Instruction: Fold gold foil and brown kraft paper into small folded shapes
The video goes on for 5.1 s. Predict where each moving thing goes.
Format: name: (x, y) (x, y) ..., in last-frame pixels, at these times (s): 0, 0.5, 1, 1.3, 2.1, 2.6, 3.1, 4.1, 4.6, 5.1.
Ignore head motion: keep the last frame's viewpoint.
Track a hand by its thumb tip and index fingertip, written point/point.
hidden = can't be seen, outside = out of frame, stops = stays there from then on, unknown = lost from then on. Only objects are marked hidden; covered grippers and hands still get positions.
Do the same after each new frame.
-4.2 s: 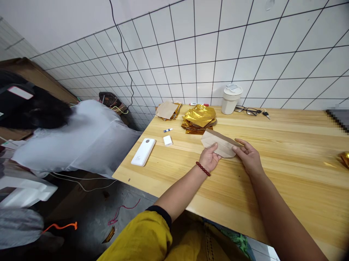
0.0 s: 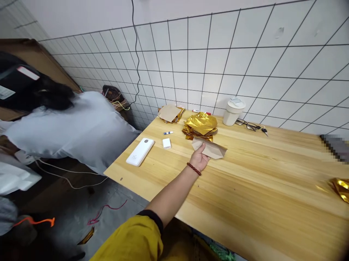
gold foil sheet with kraft paper backing: (210, 149) (209, 148) (210, 148) (213, 150) (217, 152) (219, 151) (220, 152) (215, 154) stops
left hand: (205, 143)/(205, 142) (205, 142)/(205, 140) (206, 142)/(205, 141) (211, 143)/(210, 143) (209, 143)/(211, 143) (210, 142)/(213, 141) (212, 144)/(214, 143) (209, 143)/(213, 144) (209, 143)/(213, 142) (220, 151)/(215, 148)

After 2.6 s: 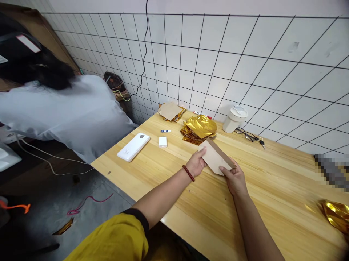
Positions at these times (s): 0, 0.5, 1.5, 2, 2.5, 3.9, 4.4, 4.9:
left hand: (207, 148)/(210, 147) (210, 150)/(211, 149) (207, 148)/(210, 149) (206, 148)/(210, 148) (216, 157)/(212, 154) (200, 147)/(203, 146) (214, 156)/(211, 154) (200, 147)/(203, 146)
right hand: (221, 167)/(225, 157) (220, 168)/(223, 158) (217, 170)/(215, 165) (220, 165)/(221, 159) (220, 165)/(219, 163) (219, 166)/(218, 164) (218, 166)/(218, 163) (219, 165)/(221, 172)

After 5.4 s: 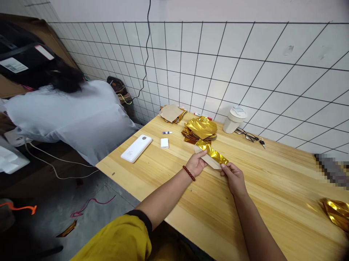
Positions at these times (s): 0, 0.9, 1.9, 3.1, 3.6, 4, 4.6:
left hand: (207, 151)/(208, 149) (213, 154)/(212, 150) (200, 147)/(207, 148) (218, 160)/(216, 157) (204, 148)/(207, 149) (200, 147)/(208, 148) (219, 161)/(218, 158)
right hand: (222, 165)/(223, 170) (230, 161)/(228, 171) (221, 164)/(223, 171) stops

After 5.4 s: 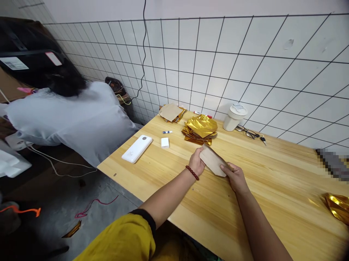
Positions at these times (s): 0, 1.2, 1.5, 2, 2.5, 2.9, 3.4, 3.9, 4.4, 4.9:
left hand: (203, 147)/(205, 148) (212, 152)/(211, 150) (205, 147)/(206, 146) (203, 146)/(206, 146) (222, 162)/(220, 159) (209, 150)/(209, 148) (204, 145)/(207, 145) (221, 162)/(219, 156) (208, 148)/(209, 149) (203, 145)/(204, 146)

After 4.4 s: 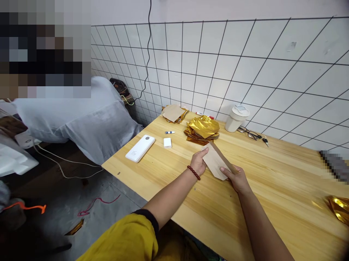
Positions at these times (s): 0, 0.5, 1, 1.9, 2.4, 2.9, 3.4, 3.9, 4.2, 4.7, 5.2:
gold foil sheet with kraft paper backing: (217, 161) (214, 158) (214, 156) (213, 153) (217, 156) (215, 159) (214, 156) (211, 154) (210, 154) (211, 154) (212, 157)
left hand: (210, 148)/(211, 149) (205, 146)/(206, 147) (204, 145)/(205, 145) (225, 164)/(222, 159) (216, 153)/(214, 149) (203, 146)/(205, 147) (201, 144)/(204, 145) (197, 141)/(204, 141) (207, 146)/(206, 143) (212, 151)/(211, 148) (211, 149)/(211, 149)
right hand: (221, 169)/(223, 172) (221, 169)/(224, 174) (229, 165)/(228, 169) (223, 165)/(226, 172) (223, 167)/(228, 175) (223, 165)/(227, 172) (225, 162)/(228, 155) (222, 165)/(222, 158) (219, 167)/(219, 158) (227, 164)/(223, 161) (221, 165)/(219, 166)

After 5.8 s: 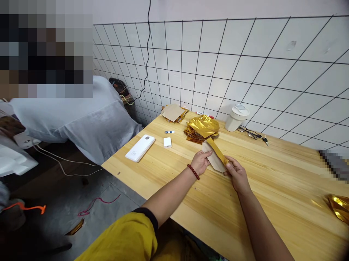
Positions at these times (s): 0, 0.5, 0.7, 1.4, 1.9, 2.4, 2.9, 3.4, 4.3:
left hand: (214, 151)/(214, 149) (213, 151)/(213, 148) (213, 151)/(212, 148) (217, 153)/(213, 151) (209, 146)/(209, 147) (223, 159)/(221, 159) (211, 149)/(210, 147) (205, 147)/(207, 147) (220, 156)/(216, 152)
right hand: (225, 164)/(223, 157) (230, 160)/(226, 168) (228, 161)/(225, 168) (223, 166)/(224, 169) (225, 165)/(226, 167) stops

